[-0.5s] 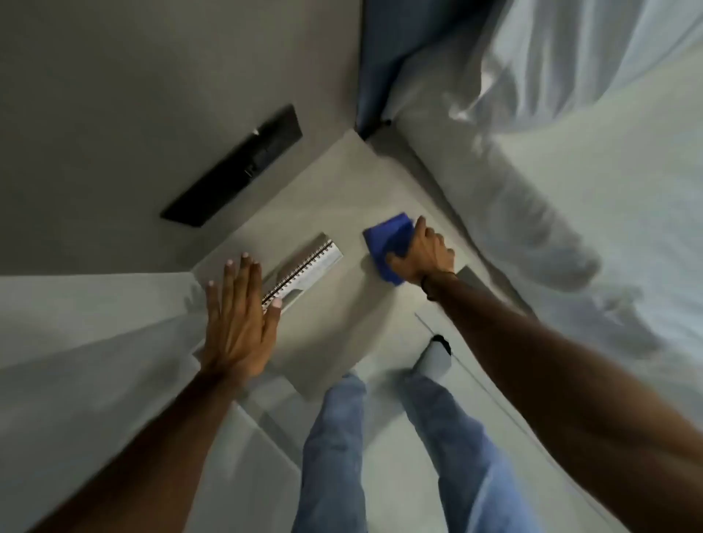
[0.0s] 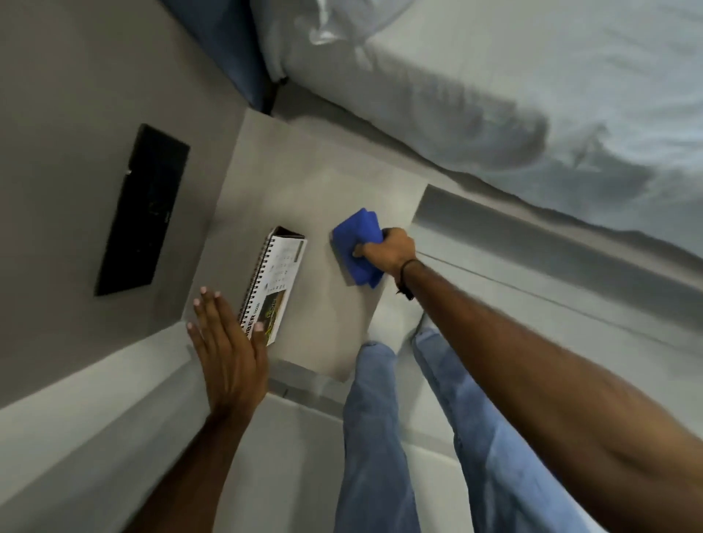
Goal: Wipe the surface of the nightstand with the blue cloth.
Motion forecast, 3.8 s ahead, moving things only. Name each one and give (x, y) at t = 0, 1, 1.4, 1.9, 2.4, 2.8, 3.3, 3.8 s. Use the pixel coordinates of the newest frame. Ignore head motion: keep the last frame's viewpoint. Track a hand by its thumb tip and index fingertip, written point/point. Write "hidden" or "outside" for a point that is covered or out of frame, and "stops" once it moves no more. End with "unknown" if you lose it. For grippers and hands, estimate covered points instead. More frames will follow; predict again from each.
blue cloth: (358, 246) (281, 284) (284, 276) (293, 240) (293, 245) (288, 242) (333, 217) (352, 209)
left hand: (257, 323)/(215, 297) (249, 331)/(225, 288) (248, 334)/(224, 288) (248, 334)/(224, 288) (250, 332)/(229, 287) (248, 334)/(225, 288) (247, 331)/(226, 292) (253, 332)/(223, 300)
right hand: (355, 251)/(370, 245) (271, 294)/(285, 288) (273, 283)/(287, 282) (281, 245)/(293, 248) (279, 256)/(293, 256) (271, 253)/(286, 254) (330, 228)/(339, 214) (369, 206)/(371, 190)

